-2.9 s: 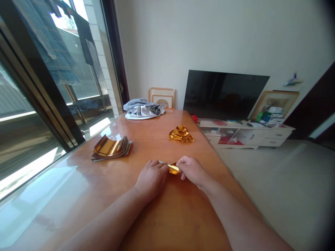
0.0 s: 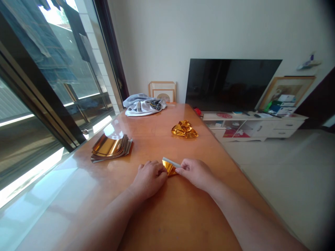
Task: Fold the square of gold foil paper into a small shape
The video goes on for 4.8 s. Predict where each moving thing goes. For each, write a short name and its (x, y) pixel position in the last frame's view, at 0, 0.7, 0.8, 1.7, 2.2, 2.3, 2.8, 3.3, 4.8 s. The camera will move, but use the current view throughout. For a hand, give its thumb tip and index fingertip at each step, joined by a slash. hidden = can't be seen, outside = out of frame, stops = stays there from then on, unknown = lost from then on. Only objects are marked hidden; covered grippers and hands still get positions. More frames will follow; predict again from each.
left hand: (164, 173)/(164, 178) (163, 176)/(166, 176) (163, 176)/(165, 176) (164, 174)/(166, 178) (164, 174)/(167, 177) (164, 174)/(166, 177) (161, 171)/(166, 168) (165, 171)/(173, 167) (171, 169)/(166, 174)
right hand: (178, 170)/(184, 173) (179, 173)/(181, 175) (179, 172)/(181, 175) (179, 171)/(183, 175) (186, 177)/(183, 175) (186, 177)/(183, 174) (180, 179)/(182, 177) (179, 172)/(181, 175) (188, 166)/(184, 168)

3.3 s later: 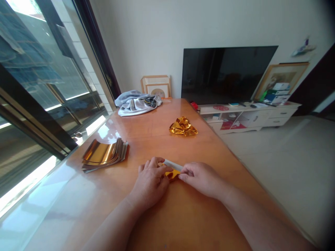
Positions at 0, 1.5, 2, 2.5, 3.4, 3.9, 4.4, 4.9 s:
left hand: (166, 178)/(174, 172) (172, 174)/(167, 179) (172, 174)/(167, 179) (172, 174)/(167, 180) (170, 173)/(166, 179) (170, 173)/(166, 179) (165, 172)/(166, 179) (163, 180)/(167, 182)
right hand: (181, 177)/(184, 180) (190, 170)/(186, 172) (185, 178)/(184, 184) (184, 178)/(179, 179) (183, 184)/(178, 183) (177, 186)/(175, 180) (177, 189)/(176, 179) (176, 191)/(176, 179)

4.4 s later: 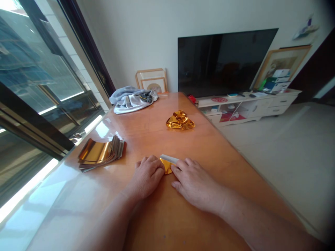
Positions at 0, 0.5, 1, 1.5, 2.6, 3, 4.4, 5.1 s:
gold foil paper sheet: (167, 165) (166, 164) (166, 163) (164, 165) (164, 167) stops
left hand: (161, 167)/(163, 174) (159, 175)/(163, 177) (164, 175)/(170, 176) (165, 181)/(168, 180) (164, 187)/(172, 181) (165, 186)/(169, 182) (149, 176)/(155, 175) (155, 174)/(159, 176)
right hand: (174, 183)/(173, 173) (173, 184)/(172, 173) (173, 183)/(172, 175) (173, 184)/(172, 174) (175, 189)/(168, 178) (185, 183)/(179, 175) (174, 190)/(163, 182) (176, 188)/(165, 177)

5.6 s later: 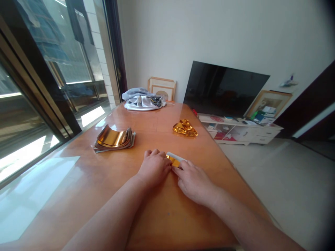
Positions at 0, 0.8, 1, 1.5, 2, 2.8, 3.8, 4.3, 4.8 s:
left hand: (170, 165)/(168, 169) (169, 164)/(169, 170) (171, 163)/(168, 169) (171, 163)/(168, 166) (171, 163)/(169, 165) (171, 162)/(168, 163) (172, 163)/(169, 157) (171, 162)/(172, 164) (171, 164)/(171, 165)
right hand: (181, 178)/(171, 167) (181, 177)/(172, 167) (181, 177)/(172, 168) (181, 177)/(172, 168) (181, 177)/(174, 171) (179, 169)/(173, 168) (181, 170)/(174, 168) stops

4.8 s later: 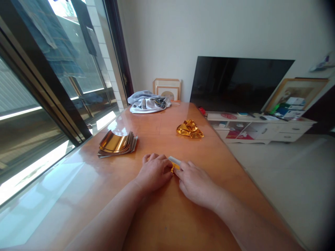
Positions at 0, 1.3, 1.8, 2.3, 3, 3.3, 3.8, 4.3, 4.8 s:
left hand: (171, 171)/(172, 171) (172, 169)/(171, 170) (172, 169)/(173, 169) (173, 170)/(172, 165) (172, 171)/(169, 161) (173, 168)/(169, 153) (177, 164)/(176, 162) (177, 168)/(178, 165) (176, 166)/(177, 167)
right hand: (182, 178)/(174, 173) (185, 169)/(184, 170) (186, 167)/(185, 169) (189, 160)/(188, 163) (185, 165)/(185, 165) (186, 164)/(186, 165) (186, 156)/(185, 158) (182, 163)/(184, 164) (182, 166)/(185, 166)

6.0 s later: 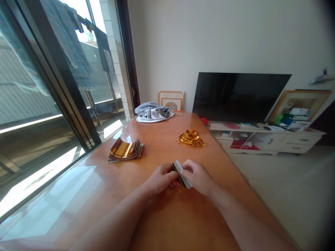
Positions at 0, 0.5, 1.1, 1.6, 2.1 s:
gold foil paper sheet: (181, 175) (184, 179) (185, 183) (186, 184) (183, 179)

